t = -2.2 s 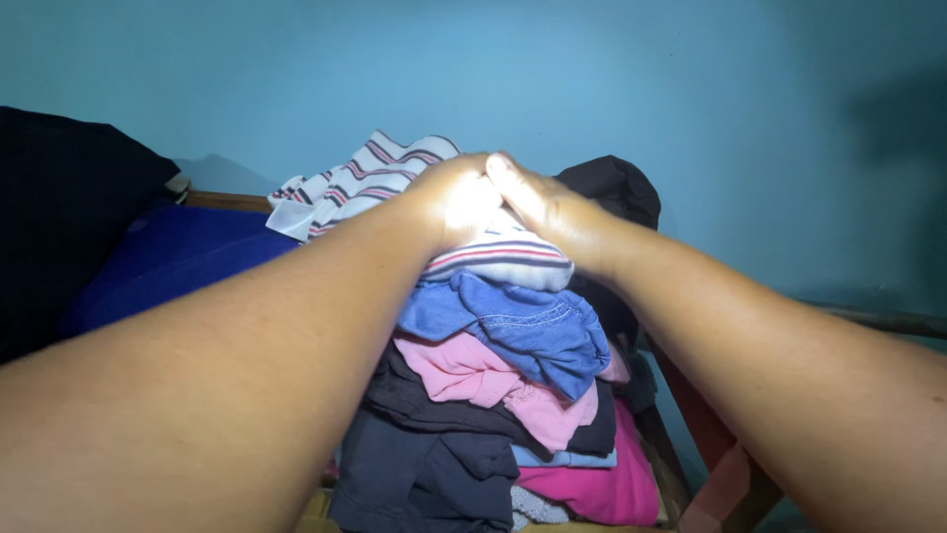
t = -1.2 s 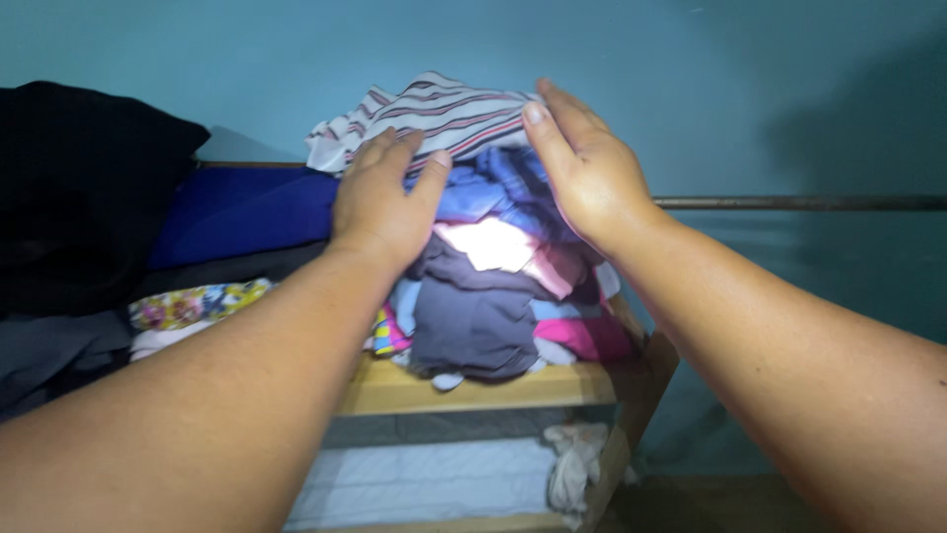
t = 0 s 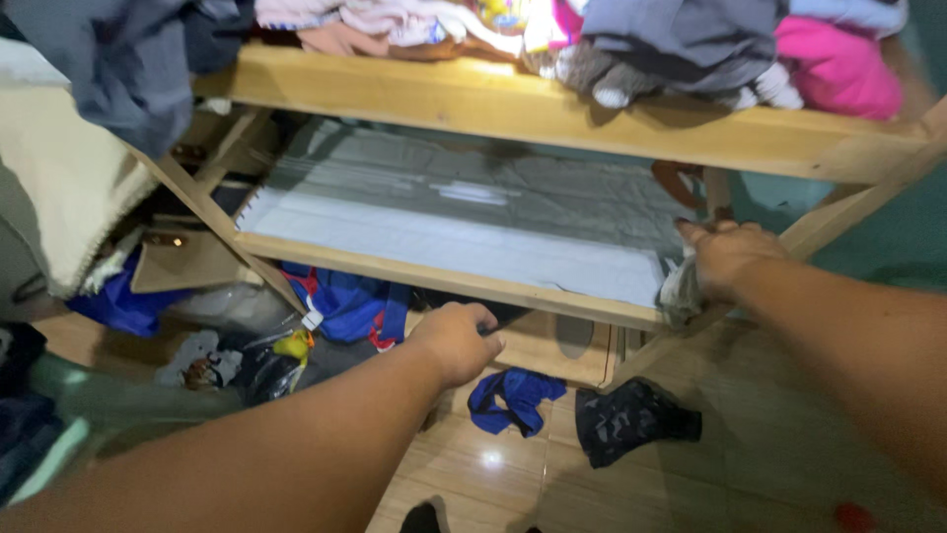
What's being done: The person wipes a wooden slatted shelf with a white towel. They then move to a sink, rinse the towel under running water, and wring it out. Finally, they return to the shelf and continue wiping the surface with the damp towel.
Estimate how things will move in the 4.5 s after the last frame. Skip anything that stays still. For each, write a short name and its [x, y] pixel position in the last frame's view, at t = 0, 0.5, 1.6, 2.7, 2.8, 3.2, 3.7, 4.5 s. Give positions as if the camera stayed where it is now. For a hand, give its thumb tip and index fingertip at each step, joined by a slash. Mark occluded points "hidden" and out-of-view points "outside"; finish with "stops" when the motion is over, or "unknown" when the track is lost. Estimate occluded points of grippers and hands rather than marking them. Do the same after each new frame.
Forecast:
white towel: [679, 289] [558, 272] [505, 339] [534, 446] [580, 431] outside outside outside
light blue cloth: [459, 215] [459, 215] [407, 204] [434, 354] [455, 355] [490, 388] [502, 488] [175, 288]
left hand: [502, 343]/[491, 324] [543, 317]/[533, 304] [463, 229]/[490, 258] [447, 315]/[475, 320] [461, 302]/[488, 300] [434, 331]/[466, 305] [362, 491]/[386, 474] outside/[29, 185]
right hand: [700, 282]/[682, 225] [609, 275]/[607, 262] [497, 289]/[497, 280] [475, 398]/[450, 343] [547, 370]/[535, 326] [642, 423]/[641, 383] outside/[590, 481] outside

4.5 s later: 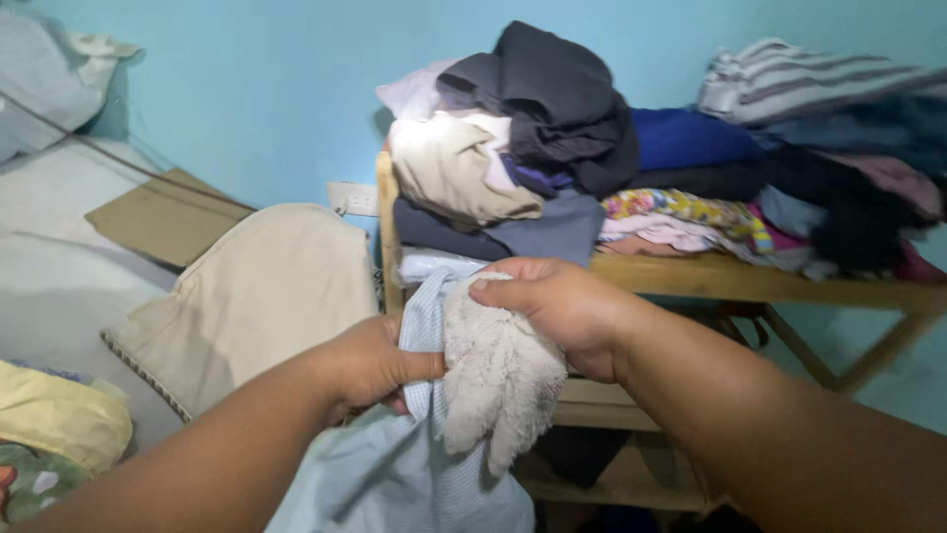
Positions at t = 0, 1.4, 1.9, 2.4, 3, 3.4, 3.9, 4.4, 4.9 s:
white towel: [499, 370] [395, 299] [697, 477] [763, 435] [756, 386] [721, 395] [640, 371] [629, 370] [626, 368]
light blue cloth: [400, 452] [288, 293] [288, 293] [288, 293] [288, 293] hidden hidden hidden hidden
left hand: [457, 363]/[456, 354] [365, 242]/[376, 261] [692, 413]/[685, 413] [751, 385]/[744, 389] [741, 342]/[736, 349] [688, 363]/[681, 368] [623, 386]/[597, 355] [605, 383]/[585, 354] [616, 378]/[589, 351]
right hand: [477, 290]/[461, 294] [408, 232]/[393, 239] [686, 368]/[671, 381] [772, 354]/[744, 362] [754, 316]/[731, 330] [723, 358]/[707, 358] [651, 330]/[639, 337] [600, 366]/[606, 340] [626, 369]/[622, 353]

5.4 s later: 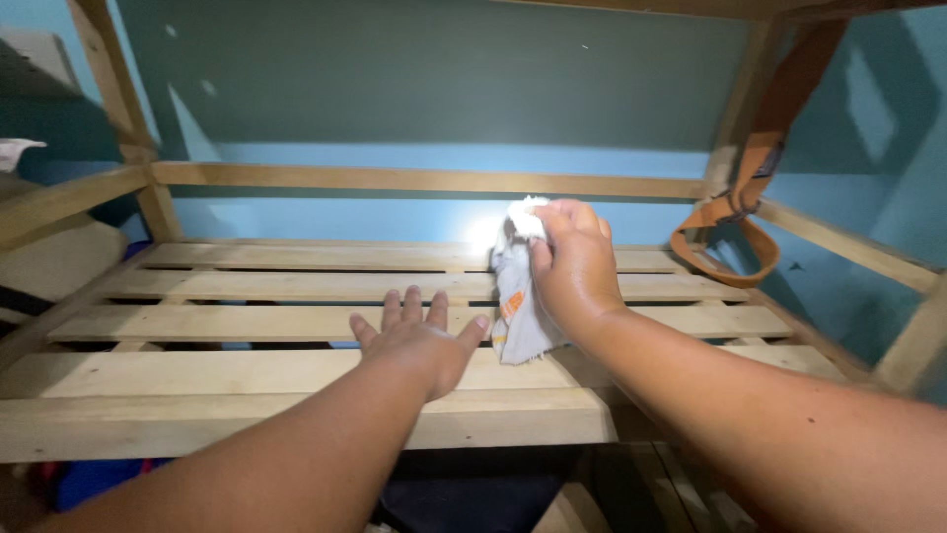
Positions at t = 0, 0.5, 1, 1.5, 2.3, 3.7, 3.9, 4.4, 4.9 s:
white towel: [521, 289] [501, 277] [432, 238] [611, 243] [694, 266] [673, 355] [708, 273] [705, 360] [488, 294]
left hand: [478, 322]/[441, 292] [452, 321]/[419, 288] [453, 321]/[419, 286] [451, 323]/[416, 290] [457, 320]/[421, 288] [411, 333]/[404, 284] [418, 336]/[412, 287] [411, 336]/[409, 290] [434, 318]/[410, 291]
right hand: [538, 243]/[533, 215] [528, 280]/[493, 267] [456, 258]/[437, 250] [631, 255]/[629, 245] [741, 296]/[701, 271] [719, 360]/[694, 356] [707, 242]/[692, 227] [717, 356]/[720, 341] [482, 341]/[480, 309]

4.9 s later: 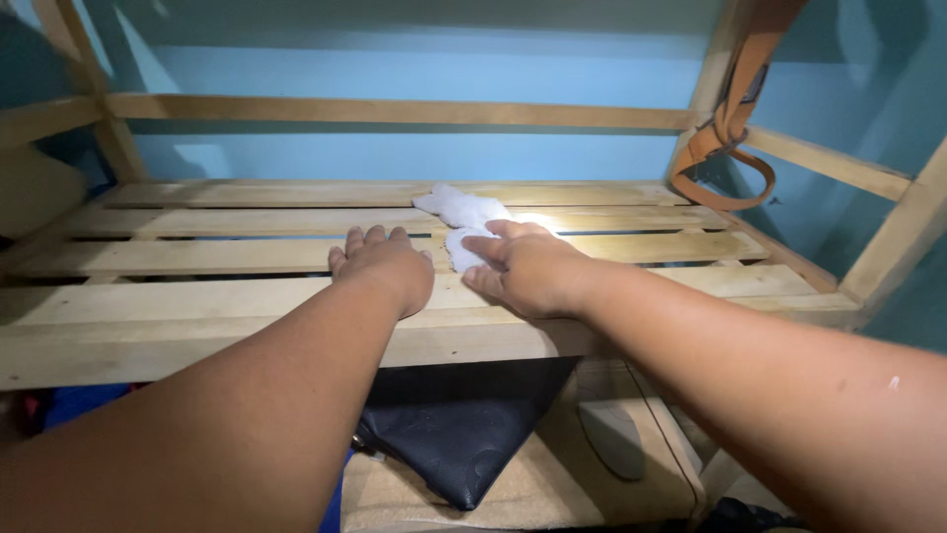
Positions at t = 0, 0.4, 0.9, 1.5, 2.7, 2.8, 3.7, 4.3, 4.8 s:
white towel: [473, 225] [694, 221] [543, 217] [467, 140] [554, 108] [558, 105] [624, 191] [779, 142] [713, 135]
left hand: [421, 253]/[395, 228] [433, 251]/[399, 226] [447, 253]/[405, 223] stops
right hand: [469, 270]/[466, 241] [709, 243]/[696, 225] [586, 232]/[561, 222] [474, 107]/[460, 87] [558, 141]/[541, 104] [572, 150]/[551, 101] [622, 207]/[626, 203] [794, 153]/[809, 143] [705, 139]/[711, 137]

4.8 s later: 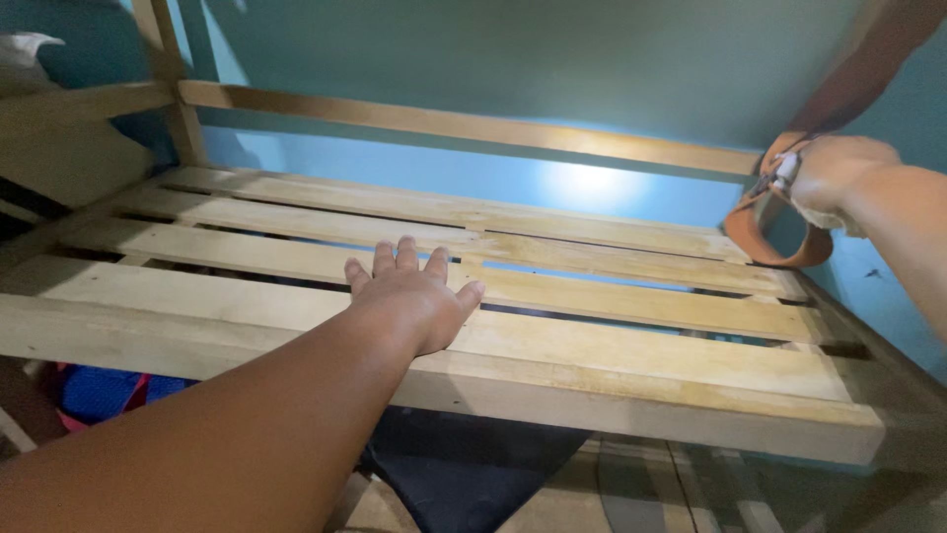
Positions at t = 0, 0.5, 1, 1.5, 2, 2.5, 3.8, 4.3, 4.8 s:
white towel: [799, 185] [929, 262] [627, 298] [465, 346] [659, 360] [784, 391] [413, 263] [447, 266] [103, 216]
left hand: [477, 281]/[440, 244] [479, 280]/[444, 243] [431, 252]/[423, 225] [421, 239]/[403, 219] [507, 315]/[475, 268] [502, 326]/[481, 275] [524, 323]/[466, 258] [459, 295]/[476, 273] [217, 265]/[207, 246]
right hand: [789, 188]/[796, 186] outside/[911, 224] [624, 317]/[637, 296] [496, 391]/[488, 356] [652, 408]/[624, 367] [770, 434]/[802, 378] [540, 283]/[555, 238] [553, 271]/[556, 257] [550, 273]/[559, 273]

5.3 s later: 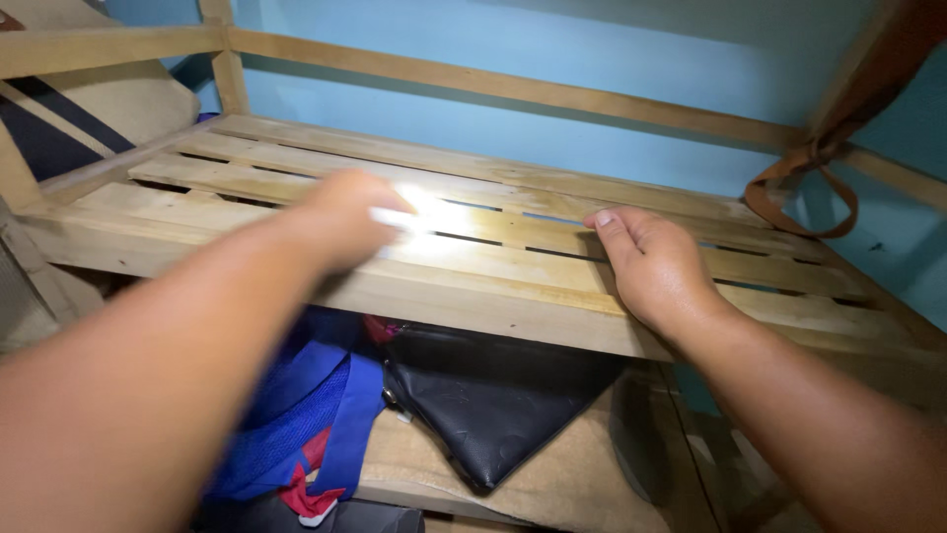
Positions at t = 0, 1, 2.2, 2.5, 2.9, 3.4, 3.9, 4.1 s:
white towel: [411, 216] [294, 208] [160, 156] [193, 187] [188, 184] [193, 182] [220, 196] [160, 169]
left hand: [394, 237]/[408, 218] [293, 212]/[286, 203] [153, 176]/[137, 164] [162, 209]/[150, 200] [155, 199]/[146, 187] [164, 209]/[142, 195] [215, 203]/[212, 182] [154, 177]/[135, 164]
right hand: [601, 219]/[592, 225] [626, 204]/[614, 208] [573, 223]/[576, 223] [262, 235]/[253, 191] [253, 280]/[219, 213] [258, 271]/[218, 214] [254, 270]/[233, 222] [258, 268]/[235, 224]

